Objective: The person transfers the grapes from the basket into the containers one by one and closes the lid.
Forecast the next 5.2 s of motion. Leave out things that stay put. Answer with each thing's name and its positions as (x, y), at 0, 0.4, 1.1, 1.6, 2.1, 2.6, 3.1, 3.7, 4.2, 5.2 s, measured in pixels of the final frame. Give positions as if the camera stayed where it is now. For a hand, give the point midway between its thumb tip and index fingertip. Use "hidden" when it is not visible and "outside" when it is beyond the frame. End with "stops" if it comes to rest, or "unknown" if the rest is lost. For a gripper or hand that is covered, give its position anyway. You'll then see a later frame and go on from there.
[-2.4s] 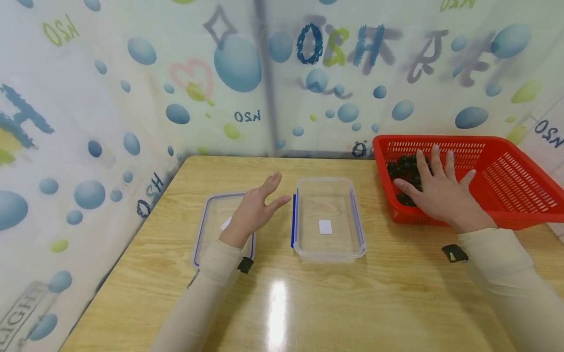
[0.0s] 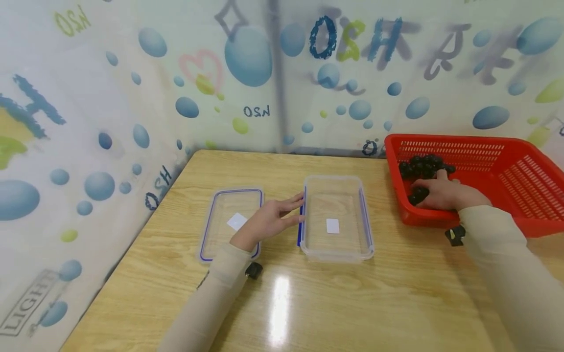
bunch of dark grapes: (421, 195) (425, 195) (441, 187) (429, 174) (388, 165) (339, 185) (331, 200) (328, 202) (326, 205) (326, 207)
right hand: (410, 200) (414, 198) (428, 177) (418, 163) (382, 162) (333, 178) (324, 196) (317, 194) (312, 202) (315, 211)

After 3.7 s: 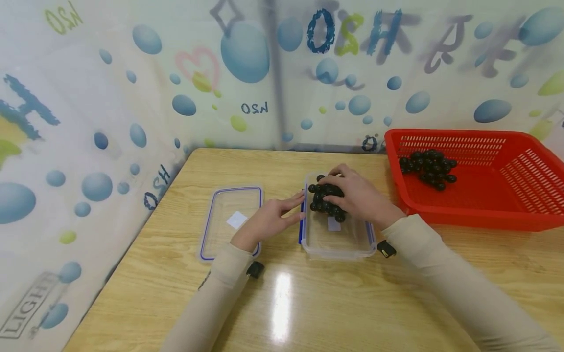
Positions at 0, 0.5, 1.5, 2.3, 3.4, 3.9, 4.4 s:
bunch of dark grapes: (328, 199) (326, 203) (330, 205) (341, 205) stops
right hand: (317, 192) (312, 200) (315, 209) (375, 148) unknown

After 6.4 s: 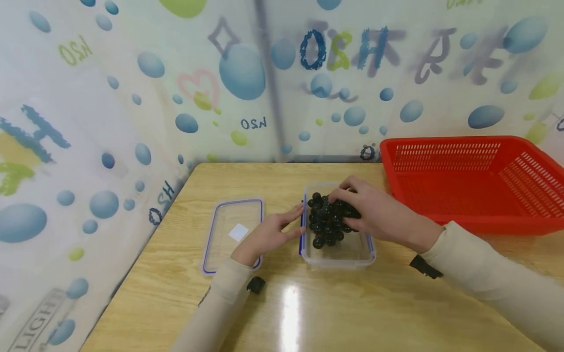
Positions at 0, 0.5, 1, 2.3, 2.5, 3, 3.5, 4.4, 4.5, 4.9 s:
bunch of dark grapes: (336, 217) (330, 231) (328, 233) (326, 233) (326, 234) (324, 233) (320, 234) (331, 234) stops
left hand: (301, 217) (301, 218) (302, 218) (302, 215) (302, 216) (302, 216) (299, 217) (228, 205) (218, 206) (197, 220)
right hand: (332, 211) (326, 227) (323, 230) (330, 232) (331, 233) (331, 237) (327, 235) (278, 204) (264, 205) (257, 220)

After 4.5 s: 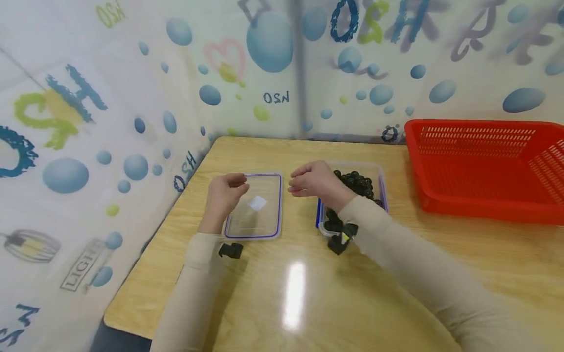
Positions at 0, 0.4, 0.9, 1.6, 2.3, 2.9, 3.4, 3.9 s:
clear plastic lid with blue seal: (255, 205) (255, 205) (255, 204) (254, 199) (293, 177) (357, 170) (363, 169) (367, 128)
left hand: (241, 180) (220, 193) (224, 197) (222, 192) (257, 173) (313, 161) (322, 159) (319, 130)
right hand: (287, 181) (277, 195) (280, 199) (279, 194) (321, 168) (386, 161) (393, 160) (402, 128)

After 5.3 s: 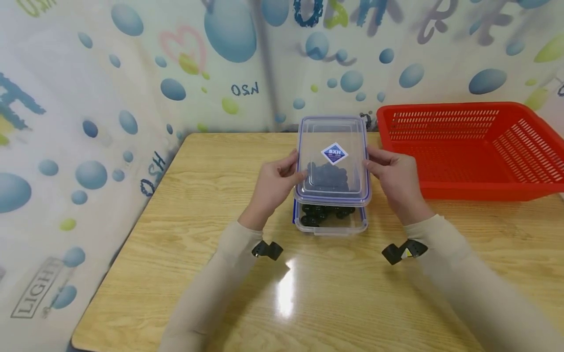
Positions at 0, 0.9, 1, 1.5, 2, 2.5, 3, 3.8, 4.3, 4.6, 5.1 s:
clear plastic lid with blue seal: (333, 159) (331, 183) (330, 184) (332, 187) stops
left hand: (297, 161) (297, 186) (298, 188) (300, 190) (301, 195) stops
right hand: (362, 152) (354, 177) (354, 178) (354, 181) (355, 182) (354, 186) (359, 187) (357, 184) (355, 183) (353, 184) (352, 187)

